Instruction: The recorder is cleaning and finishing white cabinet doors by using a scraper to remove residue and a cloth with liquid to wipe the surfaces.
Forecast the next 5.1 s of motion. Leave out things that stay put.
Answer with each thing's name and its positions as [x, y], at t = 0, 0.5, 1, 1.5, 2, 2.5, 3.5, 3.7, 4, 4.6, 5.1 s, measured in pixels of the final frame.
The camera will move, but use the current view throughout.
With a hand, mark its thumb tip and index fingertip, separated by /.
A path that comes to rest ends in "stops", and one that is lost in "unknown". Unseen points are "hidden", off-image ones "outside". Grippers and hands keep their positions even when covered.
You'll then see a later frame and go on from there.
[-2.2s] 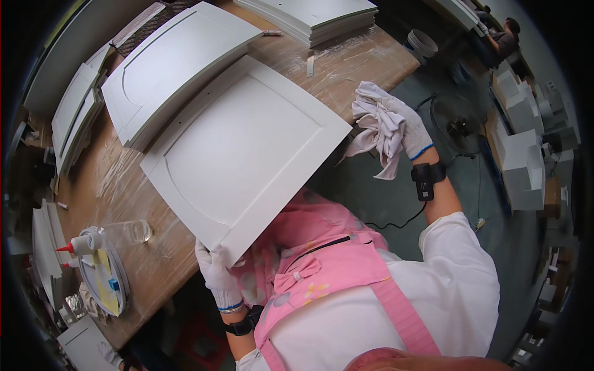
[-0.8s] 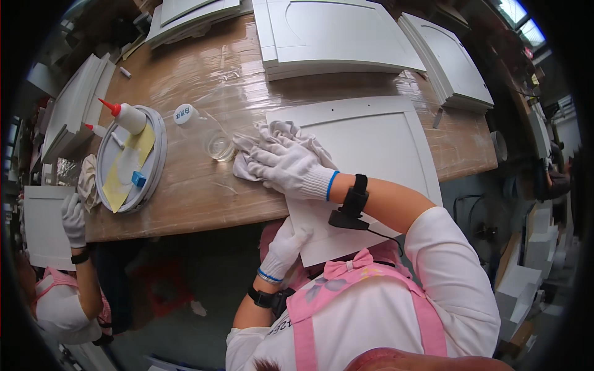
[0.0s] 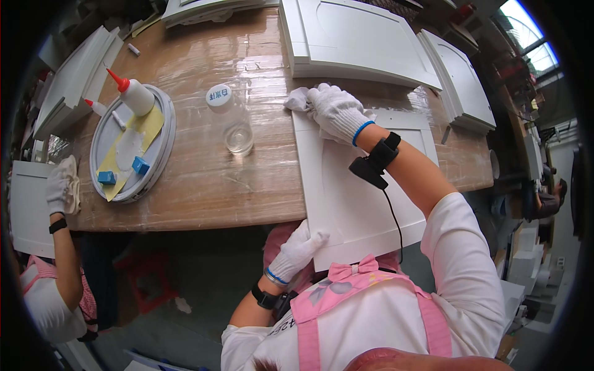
white wiping cloth: [306, 102] [307, 96] [296, 99] [382, 107] [398, 109] [408, 109] [423, 136] [428, 118] [393, 119] [370, 119] [386, 153]
left hand: [324, 231]/[325, 215] [323, 230]/[326, 215] [323, 231]/[324, 216] [317, 229]/[318, 215] [314, 233]/[313, 214] [318, 231]/[315, 213] [304, 225]/[303, 212] [305, 224]/[307, 215] [303, 226]/[299, 216] [301, 228]/[322, 222] [285, 227]/[324, 222]
right hand: [315, 119]/[314, 99] [316, 109]/[317, 95] [300, 106]/[307, 96] [383, 119]/[389, 104] [397, 124]/[401, 111] [414, 125]/[414, 110] [424, 144]/[422, 137] [430, 111]/[422, 103] [372, 135]/[385, 108] [355, 137]/[370, 108] [389, 144]/[390, 129]

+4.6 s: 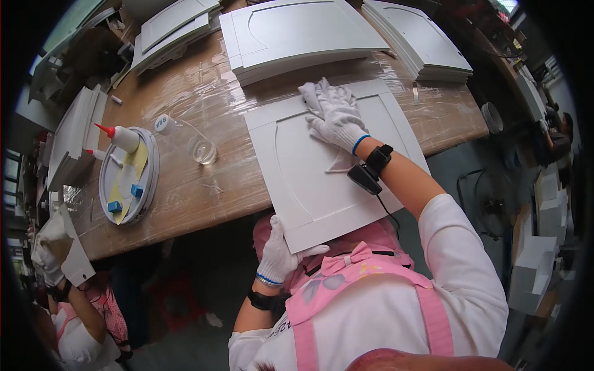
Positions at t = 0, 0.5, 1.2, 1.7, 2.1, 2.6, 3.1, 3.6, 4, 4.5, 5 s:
white wiping cloth: [323, 100] [344, 127] [361, 122] [353, 125] [352, 124] [342, 121] [255, 118] [280, 99] [290, 94] [357, 84] [368, 83]
clear plastic bottle with white cap: [187, 140] [187, 140] [187, 140] [214, 136] [213, 135] [186, 124] [195, 139] stops
left hand: [274, 217]/[298, 208] [261, 219]/[302, 208] [205, 178]/[177, 174] [216, 140]/[207, 107] [214, 132]/[224, 107] [206, 123]/[170, 115] [296, 194]/[277, 166] [299, 194]/[289, 171] [297, 192]/[289, 173] [291, 191]/[288, 175] [282, 193]/[283, 179]
right hand: [313, 121]/[321, 90] [341, 117]/[342, 103] [369, 131]/[363, 111] [361, 139]/[356, 118] [361, 139]/[357, 117] [351, 129]/[345, 114] [257, 118]/[258, 112] [278, 106]/[277, 100] [284, 100]/[289, 96] [344, 88]/[348, 85] [358, 88]/[360, 84]

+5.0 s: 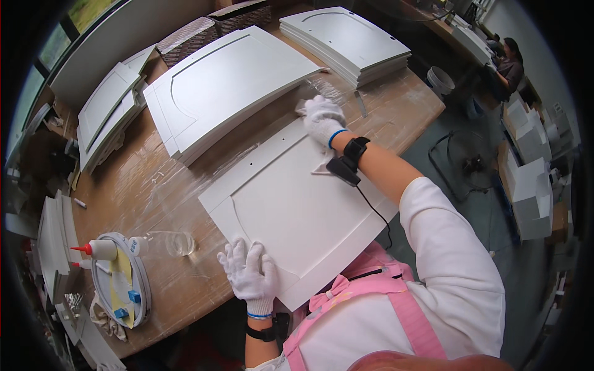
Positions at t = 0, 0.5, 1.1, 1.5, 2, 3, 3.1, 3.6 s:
white wiping cloth: [306, 113] [324, 124] [319, 129] [338, 142] [395, 190] [223, 189] [221, 197] [220, 190]
right hand: [298, 123]/[299, 117] [322, 121]/[325, 118] [328, 135]/[322, 127] [346, 151]/[341, 145] [395, 184]/[394, 179] [245, 208]/[229, 188] [243, 215]/[225, 196] [243, 208]/[223, 190]

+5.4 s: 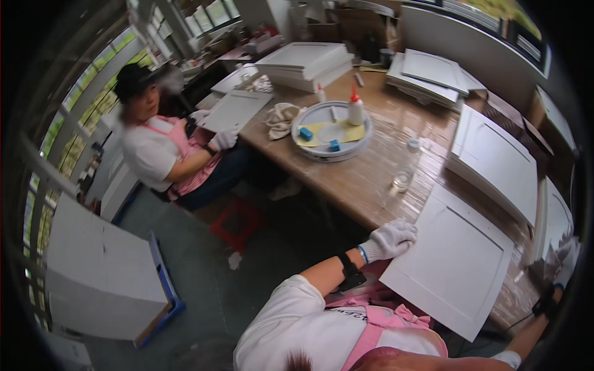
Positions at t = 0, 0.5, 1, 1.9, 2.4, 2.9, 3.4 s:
white wiping cloth: hidden hidden [532, 243] [505, 241] [506, 241] [506, 240] [496, 238]

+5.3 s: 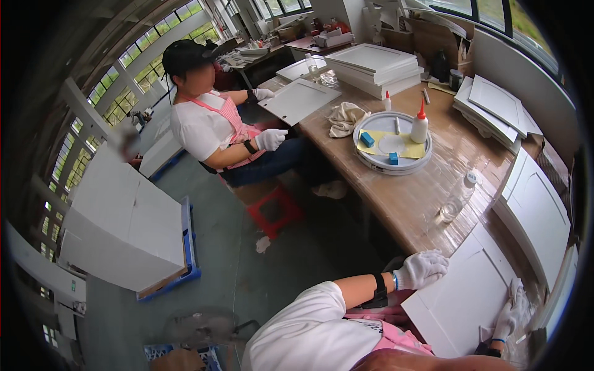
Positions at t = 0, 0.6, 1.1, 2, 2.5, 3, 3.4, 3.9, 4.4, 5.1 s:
white wiping cloth: [520, 300] [519, 309] [501, 289] [482, 302] [474, 306] [472, 305] [461, 309] [455, 320] stops
small blue scraper block: [394, 159] [394, 159] [394, 159] [394, 159] [386, 156] [389, 157] [420, 190] [469, 275] [489, 272] [483, 256]
left hand: [438, 275]/[442, 272] [438, 279]/[442, 276] [434, 274]/[439, 270] [406, 185]/[394, 175] [388, 160]/[372, 147] [388, 165]/[385, 150] [413, 192]/[415, 181] [465, 272]/[472, 268] [456, 261]/[462, 242] [446, 265]/[454, 257]
right hand: [512, 300]/[519, 285] [511, 307]/[518, 294] [498, 296]/[506, 286] [487, 309]/[491, 298] [480, 312]/[482, 302] [477, 314]/[481, 302] [472, 315]/[476, 302] [473, 277]/[457, 277] [494, 271]/[488, 266] [480, 260]/[488, 250]

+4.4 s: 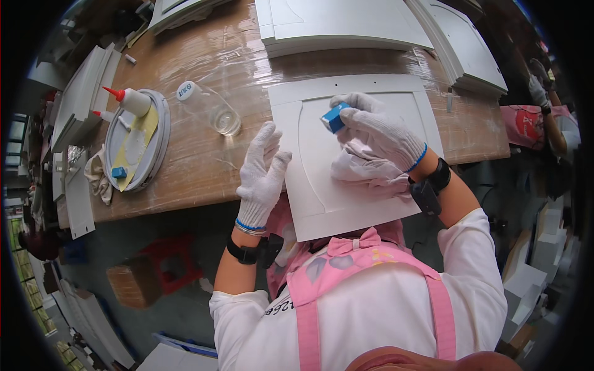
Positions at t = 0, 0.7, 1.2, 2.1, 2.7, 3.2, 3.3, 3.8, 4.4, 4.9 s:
small blue scraper block: [335, 118] [311, 103] [303, 103] [304, 104] [306, 101] [307, 101] [309, 101] [308, 104] [309, 104] [307, 99]
left hand: [287, 152]/[273, 127] [287, 159]/[284, 144] stops
right hand: [340, 111]/[328, 111] [315, 109]/[311, 92] [314, 109]/[302, 93] [315, 108]/[300, 93] [315, 107]/[302, 91] [315, 106]/[306, 90] stops

